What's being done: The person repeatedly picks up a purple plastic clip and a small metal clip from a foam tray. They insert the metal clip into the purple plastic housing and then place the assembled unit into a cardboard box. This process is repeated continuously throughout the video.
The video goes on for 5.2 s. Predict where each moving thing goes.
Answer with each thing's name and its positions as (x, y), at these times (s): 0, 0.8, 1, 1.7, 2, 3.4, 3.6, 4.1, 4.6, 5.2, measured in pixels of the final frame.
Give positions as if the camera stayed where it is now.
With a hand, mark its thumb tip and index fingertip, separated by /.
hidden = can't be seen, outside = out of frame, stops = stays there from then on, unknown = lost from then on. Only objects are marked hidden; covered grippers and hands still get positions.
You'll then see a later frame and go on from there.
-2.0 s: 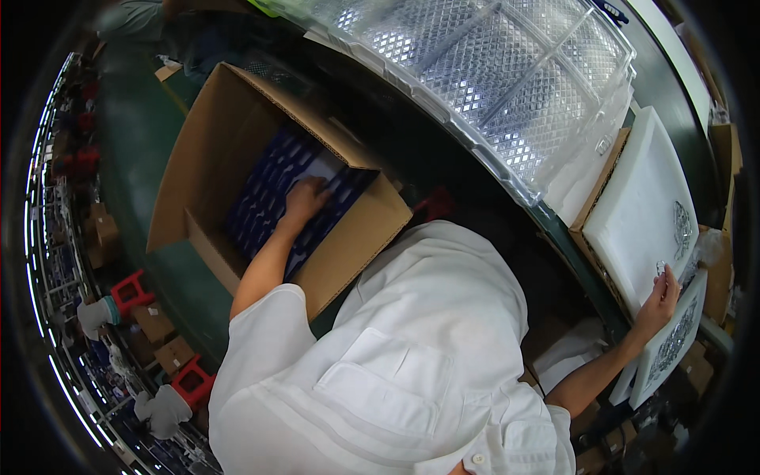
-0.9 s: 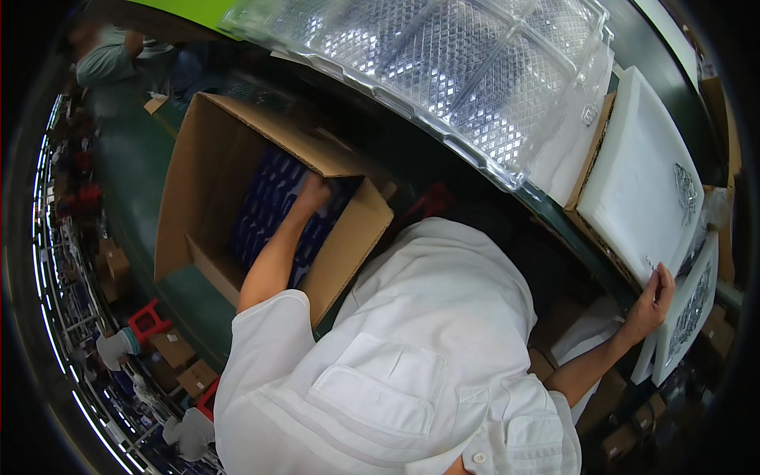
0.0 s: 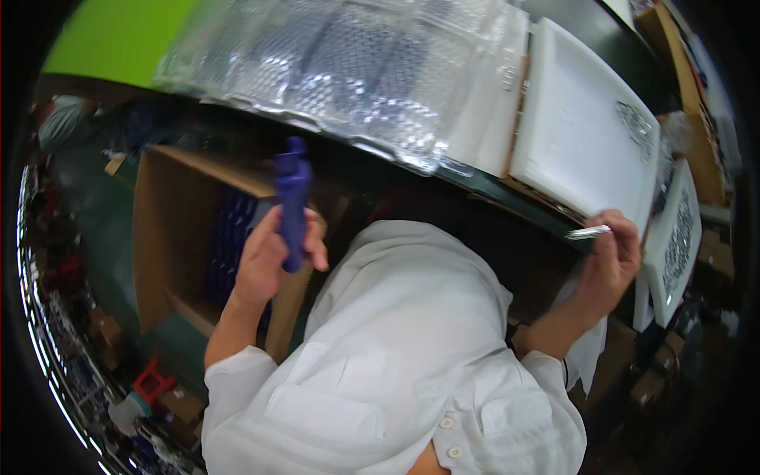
purple plastic housing: (292, 204) (484, 238) (482, 236) (478, 228) (487, 234) outside stops
small metal clip: (588, 233) (520, 239) (515, 235) (509, 231) hidden hidden hidden hidden hidden hidden
left hand: (290, 234)/(310, 214) (491, 255)/(507, 237) (491, 250)/(507, 231) (508, 237)/(509, 228) (506, 256)/(522, 223) outside (210, 37)/(208, 14) (238, 246)/(237, 241) (259, 214)/(254, 206) (269, 220)/(275, 206)
right hand: (603, 235)/(610, 220) (540, 230)/(550, 232) (535, 225)/(547, 223) (521, 225)/(534, 214) (540, 232)/(559, 218) (642, 223)/(652, 214) (646, 155)/(650, 143) (620, 124)/(618, 115) (610, 145)/(612, 135) (597, 149)/(601, 137)

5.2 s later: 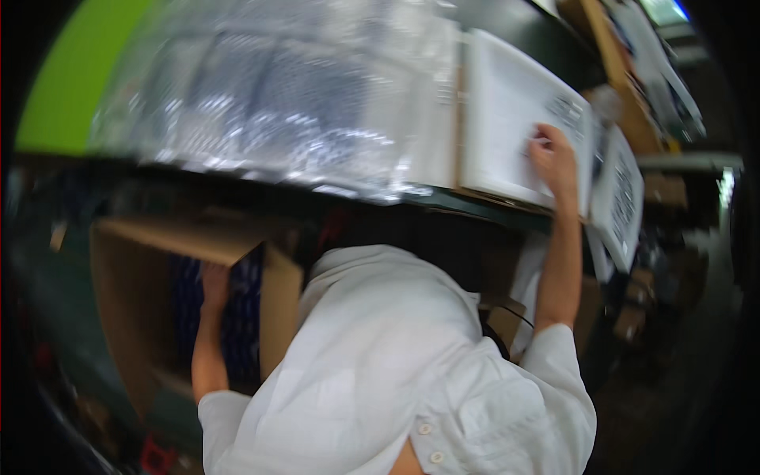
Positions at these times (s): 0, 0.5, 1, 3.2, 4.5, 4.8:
purple plastic housing: hidden (182, 270) (379, 223) (444, 257) outside outside
small metal clip: (538, 139) (528, 153) (536, 225) (515, 244) hidden hidden
left hand: (225, 269)/(228, 254) (189, 286)/(180, 267) (418, 226)/(435, 212) (476, 278)/(503, 237) outside (132, 233)/(125, 218)
right hand: (534, 141)/(536, 129) (538, 155)/(541, 153) (549, 216)/(558, 205) (521, 247)/(539, 227) (583, 158)/(588, 143) (558, 113)/(556, 104)

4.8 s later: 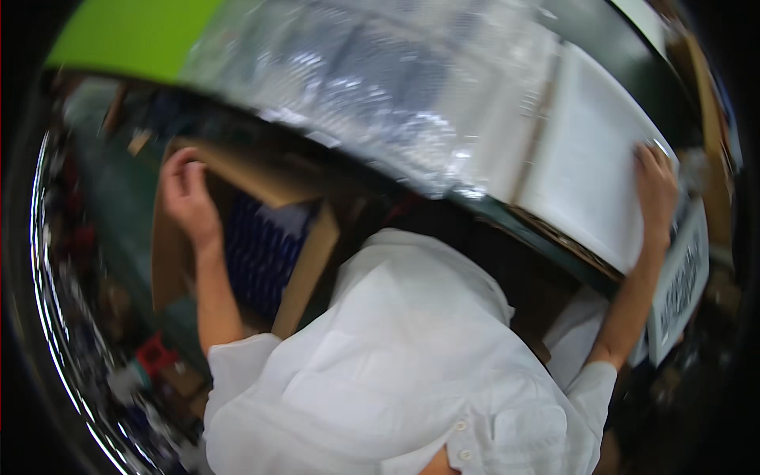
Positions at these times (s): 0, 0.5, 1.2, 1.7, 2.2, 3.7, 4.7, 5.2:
purple plastic housing: hidden hidden hidden (262, 220) (426, 230) (497, 243) (535, 263) outside
small metal clip: hidden hidden hidden (637, 200) (502, 245) (486, 236) (519, 254) (593, 10)
left hand: (200, 162)/(197, 149) (317, 230)/(311, 223) (285, 215)/(283, 207) (271, 228)/(265, 212) (405, 246)/(437, 213) (491, 247)/(495, 243) (495, 272)/(543, 242) outside
right hand: (644, 160)/(643, 149) (646, 167)/(646, 154) (658, 195)/(657, 178) (647, 204)/(648, 195) (526, 244)/(542, 237) (509, 241)/(517, 225) (557, 269)/(577, 254) (628, 270)/(635, 263)

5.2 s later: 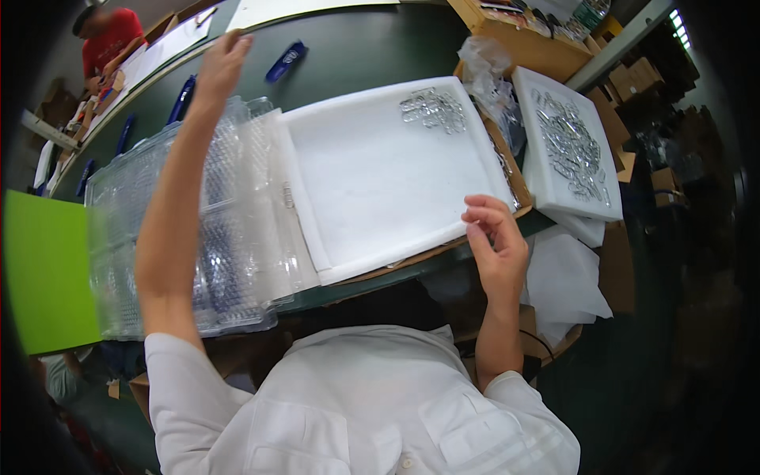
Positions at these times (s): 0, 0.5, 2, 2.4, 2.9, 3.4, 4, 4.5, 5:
purple plastic housing: hidden hidden hidden (236, 376) (191, 410) (340, 330) (342, 318) (344, 311) (351, 328)
small metal clip: hidden hidden (476, 193) (455, 187) (434, 232) (337, 331) (338, 321) (340, 313) (349, 327)
left hand: (248, 38)/(243, 31) (130, 355)/(121, 342) (231, 382)/(226, 375) (244, 370)/(235, 377) (188, 414)/(187, 392) (328, 352)/(345, 321) (330, 343)/(345, 319) (339, 320)/(349, 323) (329, 352)/(342, 326)
right hand: (473, 225)/(473, 214) (453, 124)/(456, 113) (481, 191)/(481, 174) (469, 189)/(466, 183) (449, 226)/(451, 215) (354, 316)/(352, 312) (351, 301)/(354, 275) (345, 305)/(352, 280) (362, 311)/(364, 291)

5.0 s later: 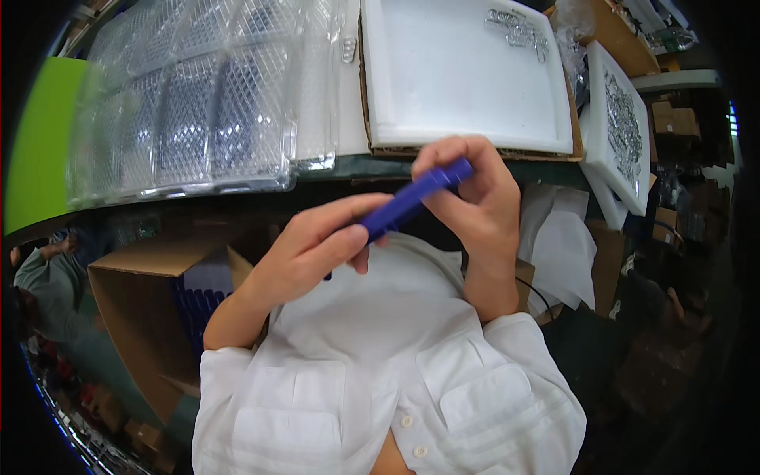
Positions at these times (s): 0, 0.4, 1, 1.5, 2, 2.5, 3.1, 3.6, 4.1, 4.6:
purple plastic housing: (401, 208) (401, 225) outside outside stops
small metal clip: (401, 207) (417, 221) outside hidden hidden hidden hidden hidden hidden hidden
purple plastic housing: hidden hidden hidden hidden hidden hidden (217, 265) (183, 291) (347, 223) (363, 204)
small metal clip: hidden hidden hidden hidden hidden (498, 54) (510, 79) (475, 142) (336, 221) (351, 211)
left hand: (371, 233)/(388, 205) (379, 263)/(374, 200) outside unknown
right hand: (421, 190)/(436, 162) (450, 209)/(467, 192) (510, 160)/(529, 145) (561, 112)/(563, 98) (517, 34)/(516, 28) (509, 63)/(510, 54) (524, 73)/(522, 61) (492, 136)/(489, 119) (354, 205)/(357, 193) (374, 187)/(381, 172)

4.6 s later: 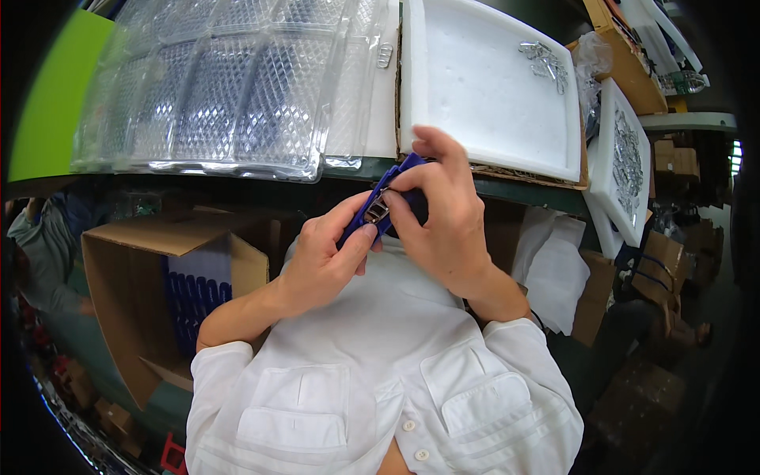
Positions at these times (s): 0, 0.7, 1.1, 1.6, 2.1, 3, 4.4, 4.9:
purple plastic housing: (379, 208) (387, 195) (411, 225) (427, 213) outside outside outside hidden
small metal clip: (378, 210) (383, 197) (428, 220) (452, 206) hidden hidden hidden hidden
purple plastic housing: hidden hidden hidden hidden hidden hidden (195, 253) (173, 270)
small metal clip: hidden hidden hidden hidden hidden (536, 96) (541, 114) (506, 166)
left hand: (369, 231)/(382, 197) (383, 210)/(384, 204) (384, 260)/(395, 195) (405, 241)/(427, 181) outside (155, 282)/(152, 276) (203, 247)/(190, 248) (173, 288)/(177, 263)
right hand: (401, 190)/(412, 176) (395, 189)/(398, 170) (449, 214)/(454, 194) (465, 194)/(476, 165) (552, 162)/(557, 151) (544, 108)/(545, 101) (547, 116)/(548, 103) (515, 164)/(512, 146)

